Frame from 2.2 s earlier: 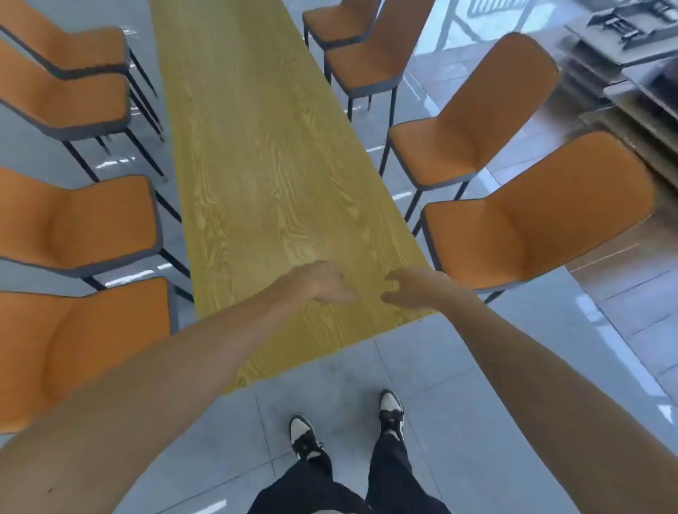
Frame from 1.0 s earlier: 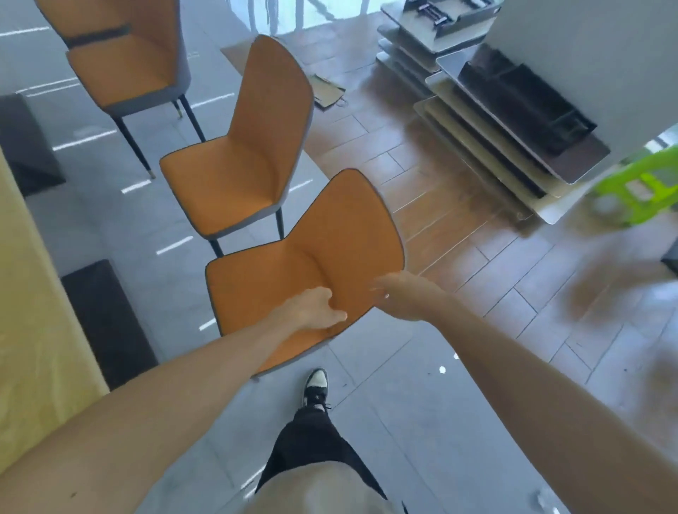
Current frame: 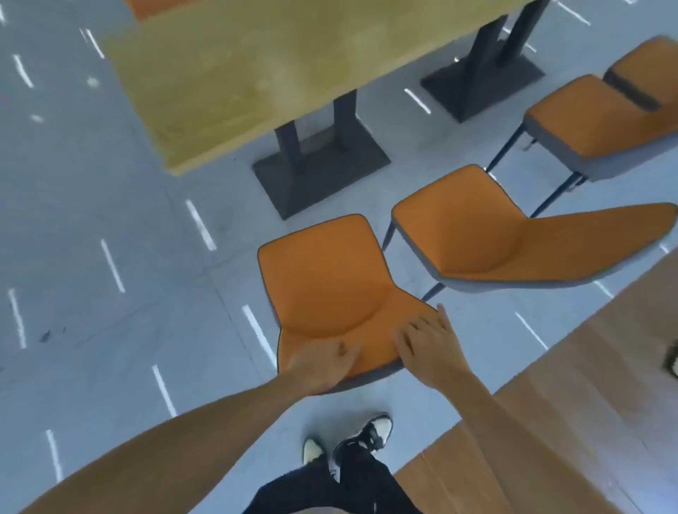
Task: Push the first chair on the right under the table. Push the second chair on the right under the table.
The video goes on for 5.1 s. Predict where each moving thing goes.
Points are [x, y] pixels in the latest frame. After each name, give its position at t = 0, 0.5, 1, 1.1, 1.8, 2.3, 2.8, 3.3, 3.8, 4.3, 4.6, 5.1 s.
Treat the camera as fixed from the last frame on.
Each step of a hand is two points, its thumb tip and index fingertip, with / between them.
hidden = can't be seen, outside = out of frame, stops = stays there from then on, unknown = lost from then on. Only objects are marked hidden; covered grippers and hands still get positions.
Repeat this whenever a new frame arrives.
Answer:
orange chair with grey back: [334, 302] [340, 292] [319, 225] [316, 215] [310, 200] [307, 207] stops
orange chair with grey back: [498, 238] [498, 238] [498, 238] [498, 238] [498, 238] [498, 238] [494, 234] [455, 197] [419, 151] [412, 148] stops
left hand: [359, 336]/[342, 363] [353, 328]/[341, 361] [336, 221]/[323, 253] [332, 206]/[319, 236] [318, 188]/[316, 217] [492, 187]/[459, 182] [630, 244]/[607, 269] [547, 176]/[532, 207] [487, 111]/[481, 136] [487, 100]/[468, 133] [488, 97]/[475, 127] [543, 87]/[516, 105]
right hand: [399, 332]/[408, 349] [401, 318]/[417, 332] [377, 207]/[392, 214] [373, 192]/[388, 198] [361, 168]/[376, 185] [512, 189]/[498, 182] [660, 221]/outside [583, 163]/[600, 172] [529, 97]/[537, 108] [520, 88]/[520, 106] [522, 84]/[525, 101] [601, 88]/[586, 87]

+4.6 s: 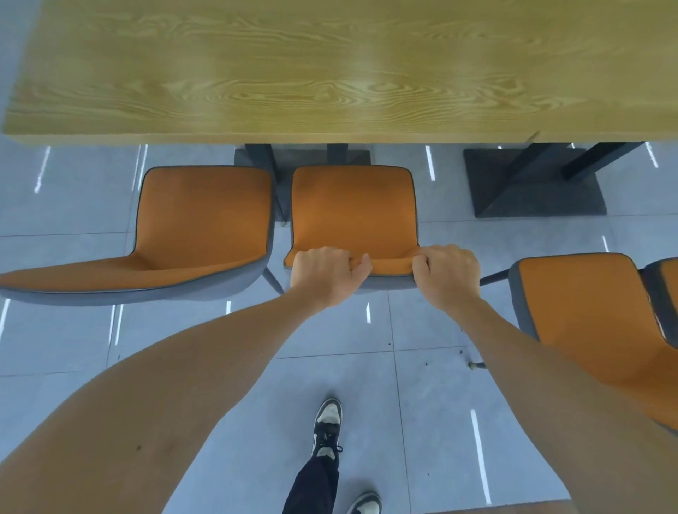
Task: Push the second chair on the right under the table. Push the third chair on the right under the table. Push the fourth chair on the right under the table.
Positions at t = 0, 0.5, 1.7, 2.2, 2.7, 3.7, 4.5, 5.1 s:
orange chair with grey back: [354, 226] [354, 223] [315, 216] stops
orange chair with grey back: [593, 329] [593, 329] [588, 326] [604, 257] [609, 216] outside stops
orange chair with grey back: [664, 295] [664, 295] [664, 295] [664, 295] [664, 295] outside outside outside
left hand: [363, 256]/[334, 281] [447, 281]/[410, 280] outside outside outside outside outside outside
right hand: [429, 257]/[429, 278] [519, 330]/[516, 308] outside outside outside outside outside outside

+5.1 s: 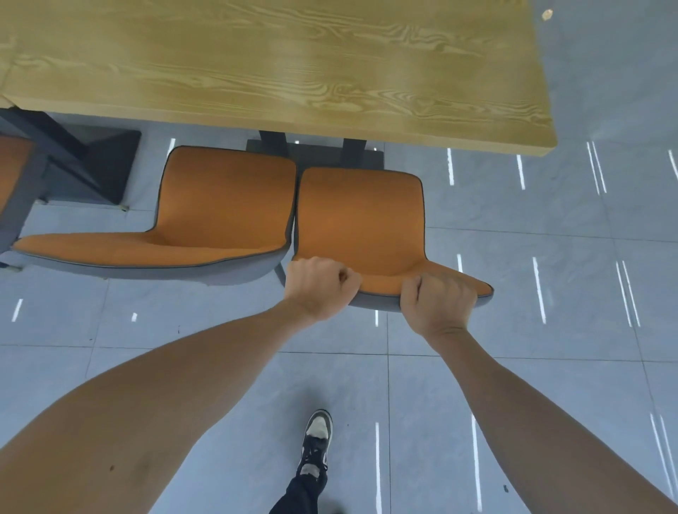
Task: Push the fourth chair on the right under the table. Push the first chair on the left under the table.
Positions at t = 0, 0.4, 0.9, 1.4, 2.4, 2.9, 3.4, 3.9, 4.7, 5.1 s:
orange chair with grey back: [362, 238] [367, 224] [383, 228] outside stops
left hand: [343, 270]/[325, 289] [341, 242]/[328, 263] [422, 257]/[399, 283] [646, 84]/[597, 89] outside outside outside outside outside outside
right hand: [424, 275]/[427, 299] [419, 253]/[426, 276] [491, 274]/[502, 296] outside/[672, 105] outside outside outside outside outside outside

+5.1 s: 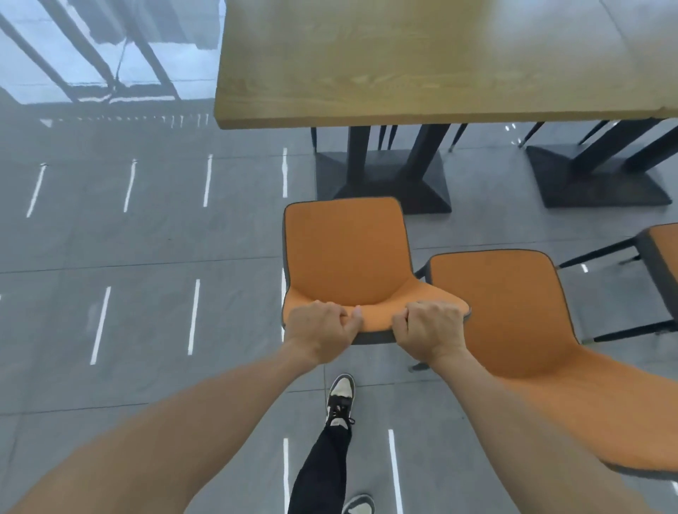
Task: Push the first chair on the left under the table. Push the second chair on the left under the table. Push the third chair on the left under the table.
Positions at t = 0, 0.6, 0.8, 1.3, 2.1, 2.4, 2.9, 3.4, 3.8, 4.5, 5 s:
orange chair with grey back: [352, 270] [353, 211] [352, 210] [354, 218] [354, 218] [354, 218] [354, 218] [354, 218] [354, 218] [354, 218] hidden
orange chair with grey back: [524, 339] [524, 339] [524, 339] [524, 339] [523, 337] [507, 302] [480, 227] [470, 212] [463, 211] [429, 208] [429, 208]
orange chair with grey back: [661, 265] [661, 265] [661, 265] [661, 265] [661, 265] [661, 265] [661, 265] [661, 265] [661, 265] [661, 265] outside
left hand: [355, 305]/[329, 330] [345, 208]/[323, 237] [344, 213]/[327, 239] [483, 254]/[448, 232] [662, 429]/[619, 455] [627, 354]/[577, 376] [586, 227]/[546, 258] [572, 199]/[538, 228] [570, 203]/[547, 227] outside outside
right hand: [407, 309]/[418, 331] [393, 214]/[402, 227] [391, 219]/[405, 240] [519, 273]/[514, 258] outside outside [624, 230]/[623, 254] [609, 201]/[608, 224] [618, 207]/[605, 211] outside outside

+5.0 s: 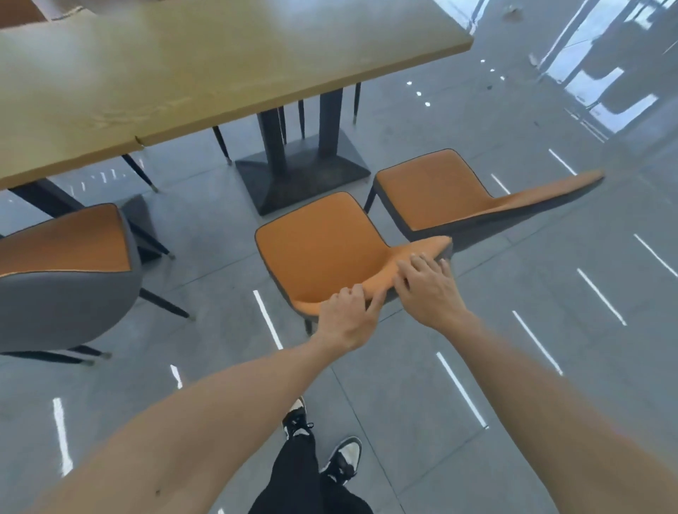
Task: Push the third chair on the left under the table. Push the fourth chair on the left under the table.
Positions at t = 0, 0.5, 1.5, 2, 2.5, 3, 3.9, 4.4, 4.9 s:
orange chair with grey back: [339, 260] [332, 243] [302, 184] [297, 190] stops
orange chair with grey back: [461, 201] [461, 201] [461, 201] [461, 201] [456, 203] [419, 167] [402, 150] stops
left hand: [381, 289]/[362, 306] [361, 238]/[347, 264] [309, 156]/[306, 178] [509, 153]/[480, 157] [535, 189]/[526, 212] [480, 132]/[466, 161] [436, 101]/[408, 123] [362, 166]/[357, 157] [375, 159]/[375, 159]
right hand: [398, 276]/[402, 273] [394, 220]/[402, 236] [340, 145]/[341, 153] [524, 149]/[514, 142] [555, 189]/[570, 197] [501, 132]/[511, 143] [469, 110]/[471, 124] [448, 141]/[436, 135] [444, 136]/[443, 138]

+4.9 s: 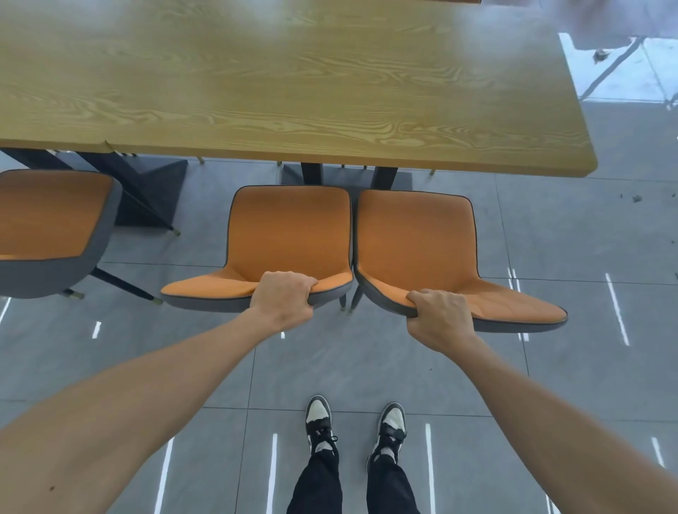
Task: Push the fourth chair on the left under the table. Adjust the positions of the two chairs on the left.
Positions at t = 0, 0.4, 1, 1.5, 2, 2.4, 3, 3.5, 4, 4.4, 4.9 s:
orange chair with grey back: [53, 231] [53, 231] [53, 231] [53, 231] [53, 231] [53, 231] [15, 232] [12, 233] [4, 240] [8, 237] outside
orange chair with grey back: [281, 249] [280, 250] [280, 245] [296, 242] stops
orange chair with grey back: [424, 263] [424, 266] [423, 261] [427, 222] [427, 222] hidden hidden hidden hidden hidden hidden
left hand: [302, 302]/[305, 300] [298, 305]/[300, 304] [309, 304]/[311, 290] [79, 278]/[53, 225] outside outside outside outside outside outside outside
right hand: [419, 316]/[419, 315] [423, 326]/[425, 323] [391, 311]/[402, 305] [99, 254]/[116, 209] outside outside outside outside outside outside outside

